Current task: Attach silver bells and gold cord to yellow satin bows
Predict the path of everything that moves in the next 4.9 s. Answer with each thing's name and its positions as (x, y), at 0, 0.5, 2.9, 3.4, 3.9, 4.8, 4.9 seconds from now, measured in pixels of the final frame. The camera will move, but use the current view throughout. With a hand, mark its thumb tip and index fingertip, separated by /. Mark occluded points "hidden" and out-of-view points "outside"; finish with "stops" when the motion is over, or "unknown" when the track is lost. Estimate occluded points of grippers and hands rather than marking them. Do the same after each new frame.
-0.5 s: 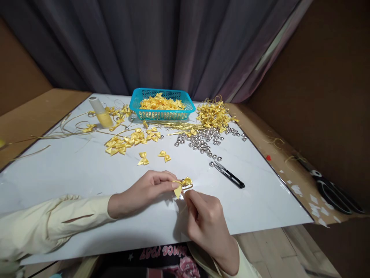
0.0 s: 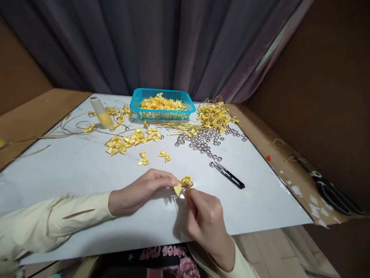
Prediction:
yellow satin bow with gold cord: (182, 185) (181, 182) (177, 194) (176, 193) (177, 189) (178, 194) (178, 195)
left hand: (180, 183)/(183, 191) (180, 179)/(178, 191) (175, 192)/(174, 200) (175, 189)/(172, 198) (175, 188)/(181, 190) (175, 194)/(186, 193) (175, 195)/(185, 197)
right hand: (193, 203)/(190, 213) (186, 194)/(182, 204) unknown

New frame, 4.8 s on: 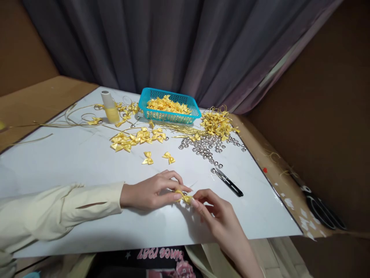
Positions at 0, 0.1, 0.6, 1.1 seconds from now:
left hand: (181, 196)/(190, 196) (181, 197)/(189, 200) (182, 198)/(187, 203) (186, 190)/(189, 198)
right hand: (193, 199)/(193, 206) (189, 200)/(188, 208) (185, 201)/(181, 210) (189, 202)/(191, 205)

